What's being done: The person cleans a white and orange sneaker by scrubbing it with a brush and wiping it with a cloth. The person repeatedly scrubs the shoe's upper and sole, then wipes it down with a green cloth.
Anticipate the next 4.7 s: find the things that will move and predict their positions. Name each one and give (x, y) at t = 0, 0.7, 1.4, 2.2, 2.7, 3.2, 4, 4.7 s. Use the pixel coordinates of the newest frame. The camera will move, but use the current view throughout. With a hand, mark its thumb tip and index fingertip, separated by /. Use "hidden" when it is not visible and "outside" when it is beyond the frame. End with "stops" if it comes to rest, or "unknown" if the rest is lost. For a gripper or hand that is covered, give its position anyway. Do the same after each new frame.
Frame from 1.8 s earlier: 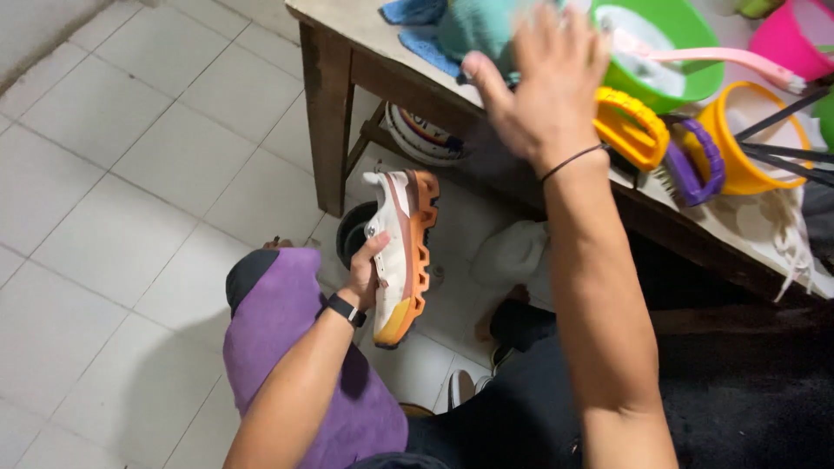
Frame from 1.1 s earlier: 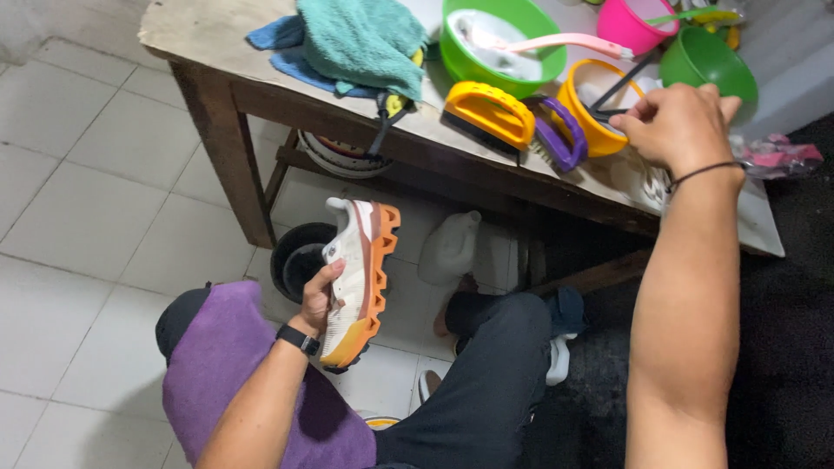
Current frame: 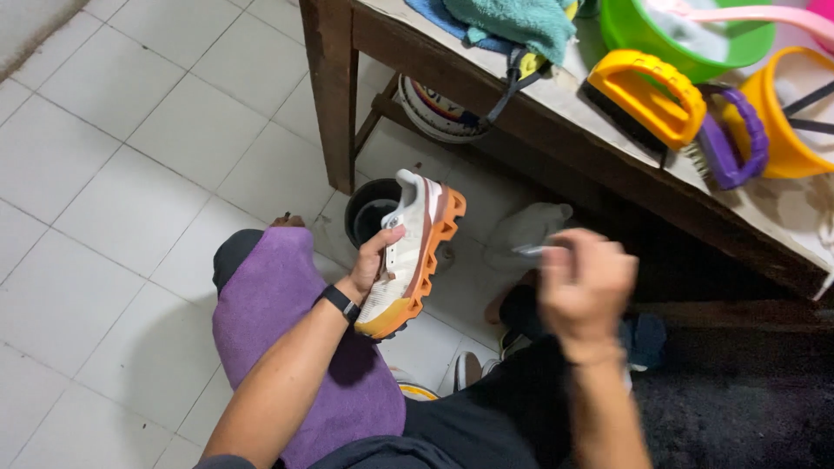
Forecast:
white and orange sneaker: (409, 255) (401, 269) (408, 272) (404, 273) (404, 260) (406, 256) (403, 246) (380, 240)
black toothbrush: (554, 250) (480, 233) (486, 233) (478, 239) (460, 251) (449, 262) (436, 285) (449, 264)
left hand: (402, 234)/(418, 242) (401, 250)/(401, 273) (413, 255)/(412, 278) (403, 254)/(409, 273) (400, 239)/(406, 259) (402, 229)/(408, 249) (402, 228)/(406, 250) (376, 214)/(380, 232)
right hand: (553, 247)/(564, 238) (463, 225)/(473, 239) (470, 221)/(483, 235) (464, 226)/(477, 239) (450, 232)/(463, 249) (441, 239)/(454, 254) (425, 263)/(440, 275) (431, 255)/(446, 266)

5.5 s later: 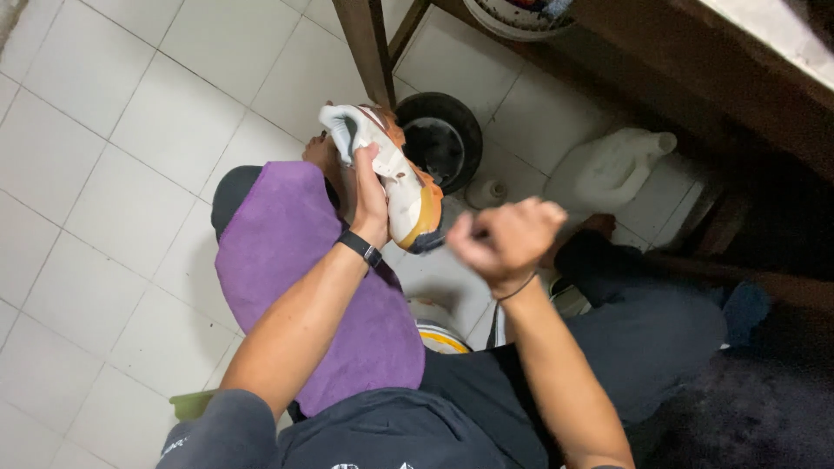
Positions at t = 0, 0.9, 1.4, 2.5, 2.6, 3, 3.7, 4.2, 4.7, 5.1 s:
white and orange sneaker: (395, 177) (398, 174) (413, 182) (432, 197) (431, 198) (433, 199) (432, 205) (439, 210) (441, 218) (444, 230)
black toothbrush: (480, 233) (490, 228) (502, 206) (506, 206) (486, 226) (487, 221) (507, 199) (537, 189) (545, 188) (555, 185)
left hand: (376, 147)/(381, 145) (382, 146)/(390, 147) (401, 144)/(406, 166) (429, 173)/(435, 190) (427, 174)/(430, 194) (434, 175)/(434, 203) (429, 166)/(423, 197) (443, 174)/(442, 204) (445, 190)/(449, 215) (451, 206)/(444, 228)
right hand: (462, 217)/(478, 239) (470, 210)/(486, 232) (478, 191)/(497, 210) (477, 193)/(497, 209) (464, 205)/(487, 221) (465, 205)/(487, 221) (490, 178)/(502, 198) (518, 167)/(525, 193) (529, 165)/(537, 192) (547, 158)/(555, 184)

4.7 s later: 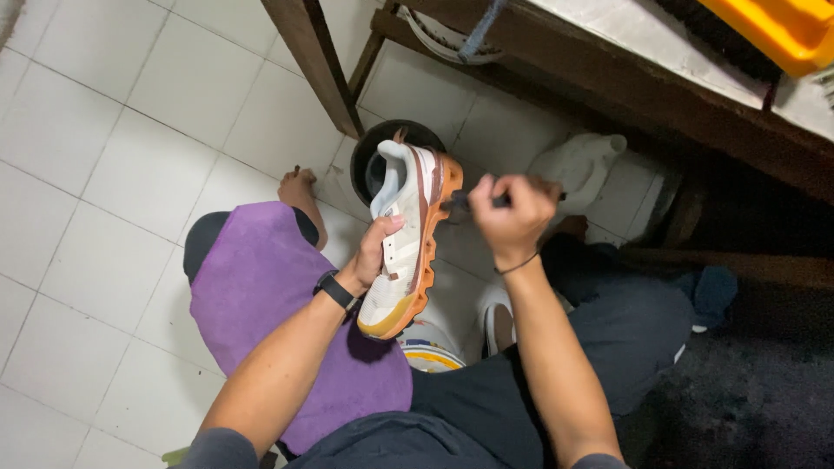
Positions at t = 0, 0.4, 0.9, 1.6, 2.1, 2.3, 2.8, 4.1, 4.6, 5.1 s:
white and orange sneaker: (408, 240) (414, 251) (420, 262) (420, 270) (416, 269) (417, 263) (410, 254) (407, 247) (401, 237) (406, 237)
black toothbrush: (503, 201) (512, 197) (523, 193) (527, 188) (520, 193) (527, 189) (517, 198) (503, 203) (490, 202) (497, 199)
left hand: (409, 212)/(415, 236) (418, 227)/(414, 248) (420, 247)/(432, 241) (421, 259)/(439, 239) (415, 257)/(433, 238) (414, 255)/(430, 231) (404, 247)/(413, 252) (405, 226)/(408, 241) (400, 216)/(394, 240) (405, 211)/(407, 233)
right hand: (485, 180)/(495, 205) (501, 172)/(511, 196) (506, 173)/(519, 191) (504, 172)/(517, 188) (499, 175)/(511, 194) (506, 173)/(518, 190) (504, 176)/(515, 195) (487, 177)/(499, 200) (475, 184)/(486, 205) (475, 183)/(486, 206)

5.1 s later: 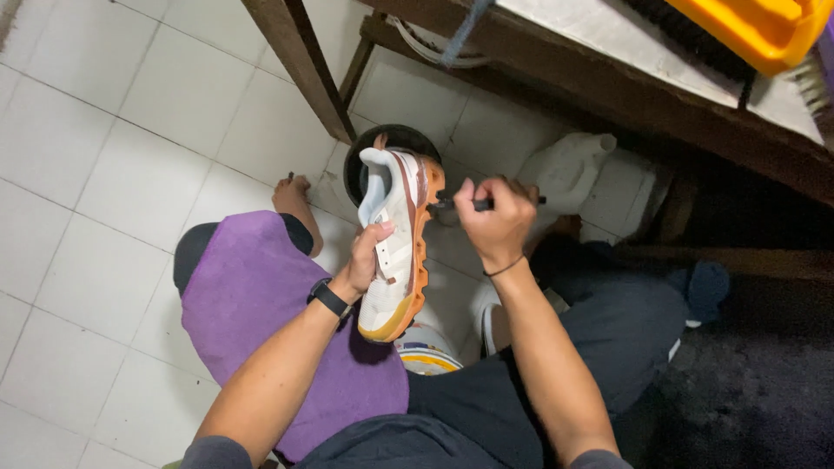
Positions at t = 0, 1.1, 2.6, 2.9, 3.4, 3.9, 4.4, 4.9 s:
black toothbrush: (486, 203) (501, 197) (489, 211) (488, 201) (535, 188) (487, 206) (497, 203) (500, 202)
left hand: (396, 218)/(398, 239) (398, 231)/(404, 248) (415, 243)/(399, 209) (411, 241)/(396, 207) (408, 232)/(407, 216) (403, 231)/(406, 213) (404, 234)/(410, 215) (411, 240)/(397, 211)
right hand: (464, 188)/(476, 210) (480, 178)/(492, 200) (470, 197)/(485, 211) (477, 186)/(487, 203) (509, 163)/(514, 188) (475, 184)/(486, 202) (481, 181)/(491, 202) (473, 186)/(486, 201)

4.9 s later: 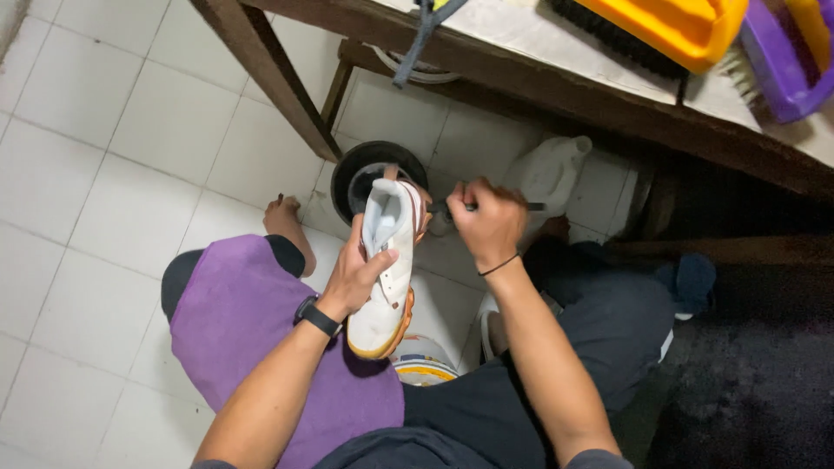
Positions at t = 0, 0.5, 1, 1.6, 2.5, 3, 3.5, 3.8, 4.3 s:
white and orange sneaker: (387, 267) (387, 255) (389, 264) (383, 253) (388, 252) (384, 251) (381, 255) (378, 253) (380, 244)
black toothbrush: (485, 207) (496, 195) (472, 216) (469, 216) (463, 223) (453, 224) (461, 219) (455, 235) (463, 246)
left hand: (397, 248)/(384, 220) (392, 247)/(372, 202) (395, 242)/(370, 200) (384, 229)/(392, 238) (397, 246)/(368, 202) (382, 230)/(387, 249) (380, 226)/(384, 250) (376, 225)/(386, 247) (384, 234)/(358, 198)
right hand: (457, 193)/(471, 207) (479, 183)/(479, 188) (460, 188)/(468, 211) (443, 200)/(451, 220) (443, 208)/(448, 225) (442, 199)/(448, 216) (442, 200)/(450, 220) (425, 224)/(436, 245) (434, 228)/(441, 252)

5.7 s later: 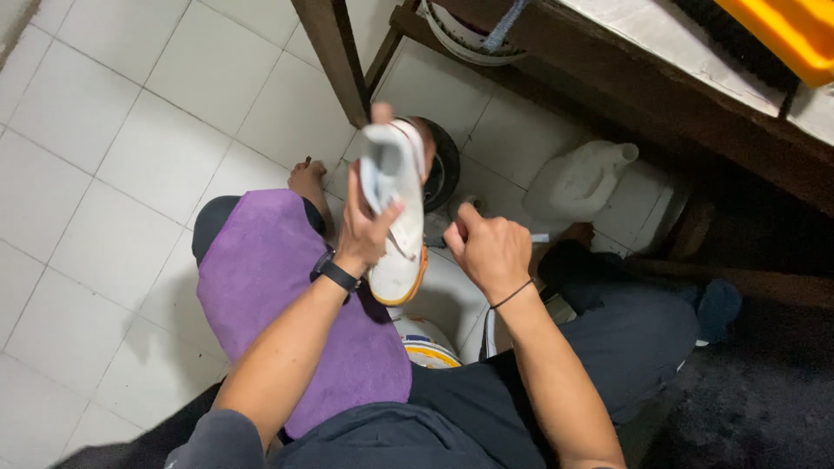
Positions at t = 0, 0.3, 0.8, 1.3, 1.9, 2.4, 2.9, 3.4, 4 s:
white and orange sneaker: (397, 211) (396, 203) (409, 211) (390, 200) (387, 193) (383, 192) (385, 192) (372, 181) (385, 182)
black toothbrush: (487, 238) (483, 232) (476, 244) (474, 235) (469, 237) (487, 238) (479, 236) stops
left hand: (400, 200)/(375, 154) (397, 191)/(376, 186) (416, 214)/(380, 151) (388, 190)/(396, 186) (378, 193)/(371, 174) (381, 180)/(348, 146) (389, 186)/(348, 143) (365, 164)/(347, 141) (373, 160)/(386, 185)

